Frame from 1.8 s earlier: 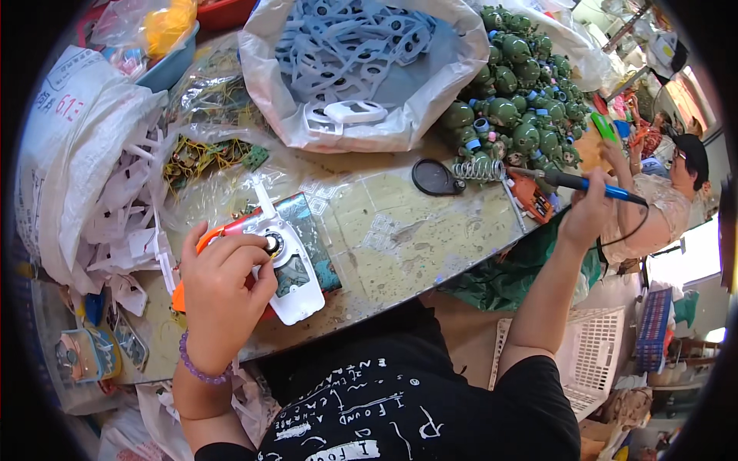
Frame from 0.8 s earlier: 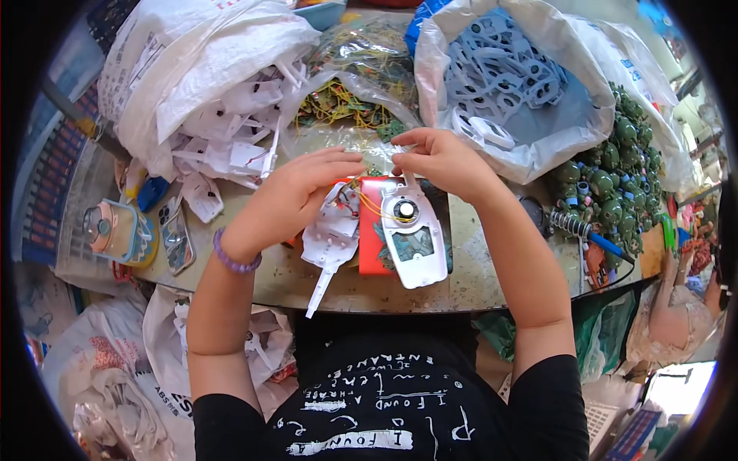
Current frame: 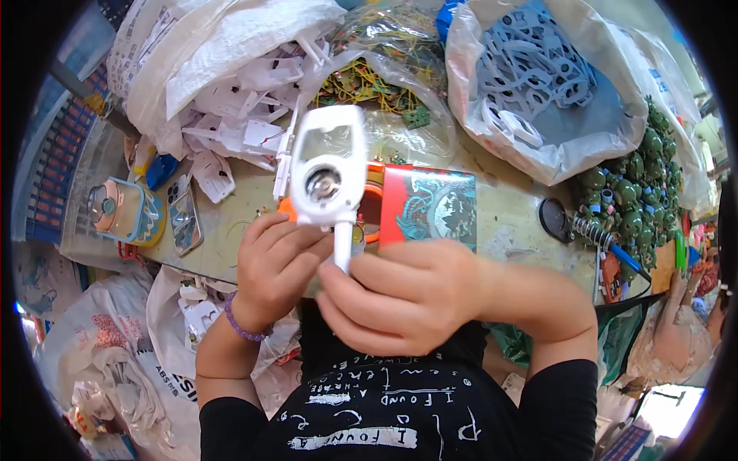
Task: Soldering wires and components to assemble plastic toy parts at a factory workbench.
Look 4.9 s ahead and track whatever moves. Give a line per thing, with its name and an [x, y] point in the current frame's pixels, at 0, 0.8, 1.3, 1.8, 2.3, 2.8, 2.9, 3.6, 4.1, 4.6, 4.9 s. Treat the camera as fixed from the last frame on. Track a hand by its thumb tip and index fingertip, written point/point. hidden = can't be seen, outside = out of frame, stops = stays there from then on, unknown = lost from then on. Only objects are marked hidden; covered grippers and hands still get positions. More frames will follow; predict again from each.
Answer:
white toy front shell with speaker: [329, 171] [345, 158] [362, 146] [346, 134] [338, 198] [342, 220] [339, 218] [181, 303] [226, 328] stops
white toy back shell with wires: hidden [346, 219] [359, 231] [347, 235] [339, 254] [322, 252] [316, 254] [179, 287] hidden hidden hidden
left hand: [317, 256]/[325, 241] [350, 246]/[328, 205] [356, 238]/[338, 200] [324, 214]/[331, 196] [320, 238]/[312, 232] [325, 253]/[306, 242] [316, 253]/[303, 239] [241, 322]/[263, 322] [199, 327]/[233, 325] [231, 96]/[232, 79] [226, 93]/[220, 86]

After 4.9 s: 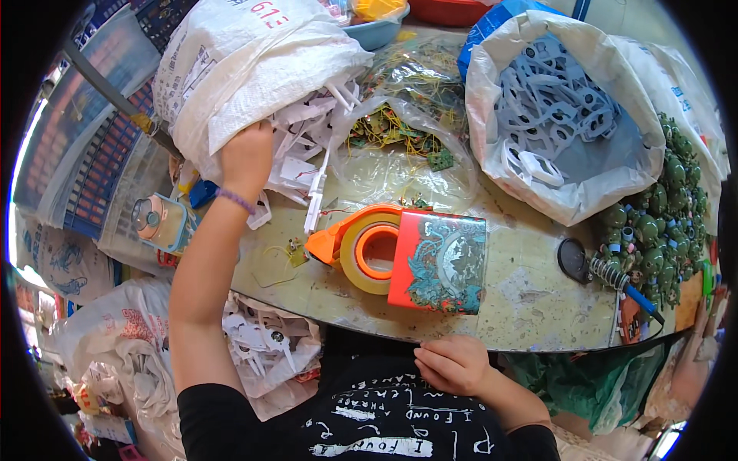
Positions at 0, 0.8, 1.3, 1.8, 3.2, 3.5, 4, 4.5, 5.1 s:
green circuit board with yellow wires: [439, 159] [439, 159] [444, 158] [431, 146] [447, 237] [465, 244] [438, 261] [432, 253] [436, 250]
left hand: [264, 128]/[259, 121] [342, 305]/[337, 299] [440, 173]/[428, 161] [420, 156]/[409, 155] [396, 231]/[403, 220] [392, 233]/[396, 224] [394, 238]/[401, 230] [390, 234]/[396, 225] [399, 246]/[403, 238]
right hand: [419, 361]/[417, 354] [424, 360]/[426, 353] [439, 361]/[439, 352] [447, 352]/[450, 344] [466, 251]/[465, 231] [466, 250]/[478, 232] [464, 261]/[453, 244] [439, 274]/[439, 240] [430, 248]/[433, 239]

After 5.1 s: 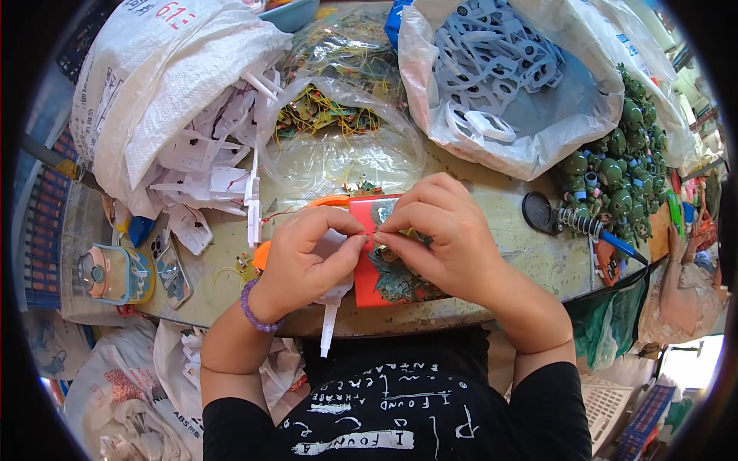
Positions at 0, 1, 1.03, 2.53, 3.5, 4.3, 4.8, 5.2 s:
blue-handled soldering iron: [603, 234] [603, 234] [603, 234] [608, 243] [467, 335] [450, 327] [449, 326] [456, 328]
white toy back shell with wires: [333, 267] [331, 276] [332, 275] [335, 261] [328, 241] stops
green circuit board with yellow wires: [398, 239] [418, 216] [427, 209] [399, 224] stops
left hand: [354, 240]/[356, 230] [350, 232]/[354, 212] [351, 233]/[355, 212] [359, 250]/[361, 243] [370, 254]/[370, 248] stops
right hand: [390, 236]/[391, 226] [426, 235]/[426, 202] [433, 223]/[433, 188] [630, 239]/[623, 234] [468, 400]/[486, 376] [448, 391]/[463, 370] [444, 388]/[459, 368] [450, 392]/[466, 373]

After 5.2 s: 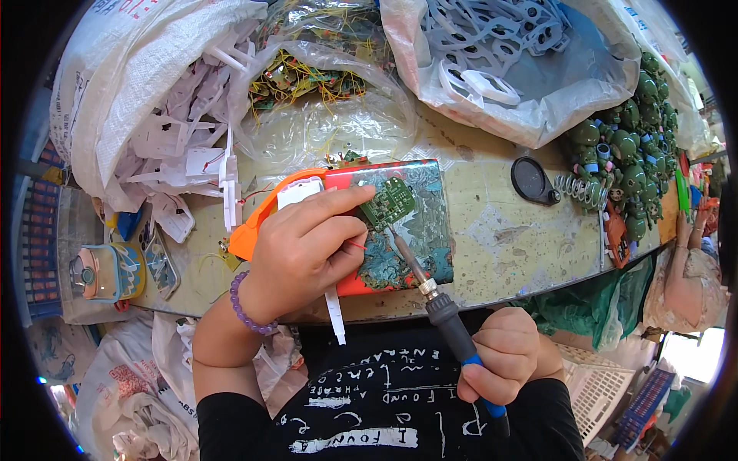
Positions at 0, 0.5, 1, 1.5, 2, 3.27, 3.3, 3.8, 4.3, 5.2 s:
blue-handled soldering iron: [450, 325] [480, 311] [492, 277] [494, 294] [486, 299] [453, 314] [452, 314] [463, 316] [643, 245] [615, 211]
green circuit board with yellow wires: [387, 204] [386, 202] [397, 202] [365, 214] [369, 211] [370, 210] [370, 210] [368, 211] stops
left hand: [354, 239]/[352, 231] [340, 239]/[342, 224] [359, 233]/[365, 230] [341, 240]/[349, 230] [348, 241]/[351, 232] [342, 246]/[344, 238] [342, 246]/[345, 238] [342, 246]/[345, 238] [345, 246]/[347, 238] [376, 228]/[360, 186]
right hand: [445, 391]/[462, 373] [470, 382]/[494, 357] [490, 332]/[510, 311] [517, 361]/[522, 319] [511, 366]/[517, 327] [467, 375]/[481, 343] [465, 375]/[478, 344] [467, 385]/[481, 352] [648, 274]/[648, 272] [584, 216]/[596, 206]

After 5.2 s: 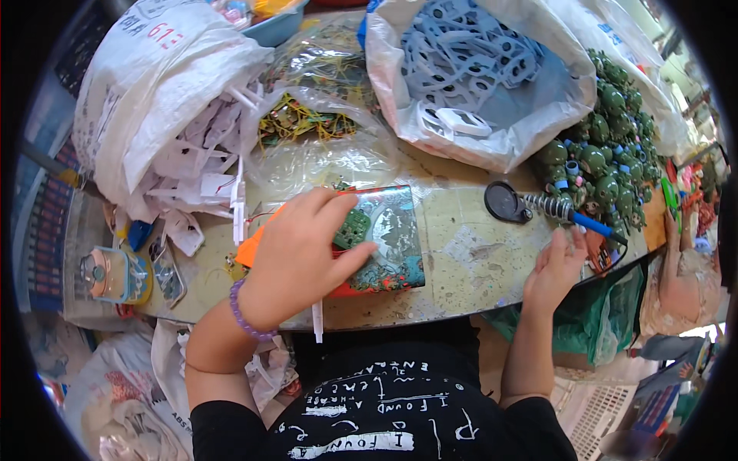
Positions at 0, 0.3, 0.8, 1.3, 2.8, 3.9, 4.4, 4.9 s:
blue-handled soldering iron: [577, 217] [577, 217] [577, 217] [577, 217] [577, 217] [577, 217] [576, 215] [634, 264]
green circuit board with yellow wires: [352, 228] [345, 229] [305, 268] [309, 271] hidden hidden hidden hidden
white toy front shell with speaker: [462, 122] [462, 122] [462, 122] [458, 123] [378, 235] [374, 261] stops
left hand: [362, 240]/[350, 206] [352, 235]/[350, 195] [299, 288]/[287, 261] [304, 255]/[291, 225] [328, 253]/[331, 241] [357, 257]/[356, 250] [340, 255]/[342, 245] [341, 253]/[341, 243]
right hand: [556, 230]/[569, 220] [489, 263]/[512, 243] [467, 255]/[472, 243] [476, 130]/[475, 121] [391, 206]/[385, 182] [415, 236]/[408, 227] [578, 235]/[586, 228] [651, 275]/[654, 267]

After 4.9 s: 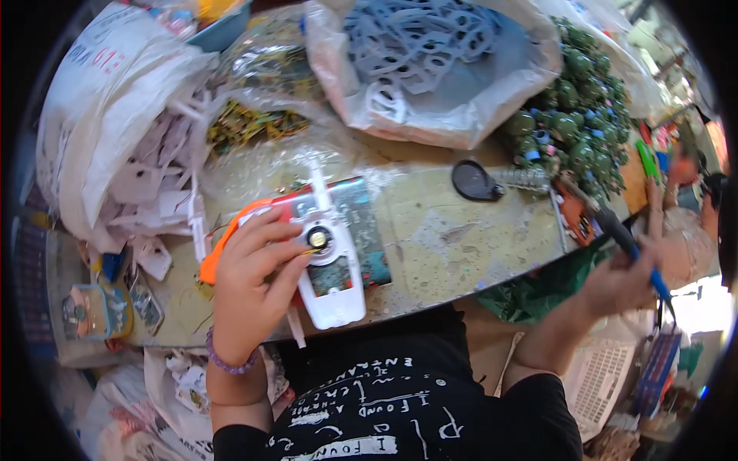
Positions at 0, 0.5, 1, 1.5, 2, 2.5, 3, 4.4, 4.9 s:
blue-handled soldering iron: [617, 230] [433, 319] [399, 308] [390, 308] [384, 312] [422, 311] [461, 288] [414, 297] [401, 297]
left hand: [298, 259]/[296, 248] [309, 257]/[306, 253] [308, 259]/[307, 254] [311, 260]/[309, 257] [311, 260]/[310, 259] [310, 259]/[309, 259] [300, 274]/[297, 260] [309, 262]/[310, 261] [309, 264]/[309, 262]
right hand: [637, 240]/[639, 232] [488, 381]/[483, 335] [425, 360]/[436, 333] [416, 351]/[426, 329] [407, 368]/[415, 338] [460, 374]/[461, 333] [502, 333]/[497, 302] [453, 355]/[459, 318] [430, 342]/[438, 318]

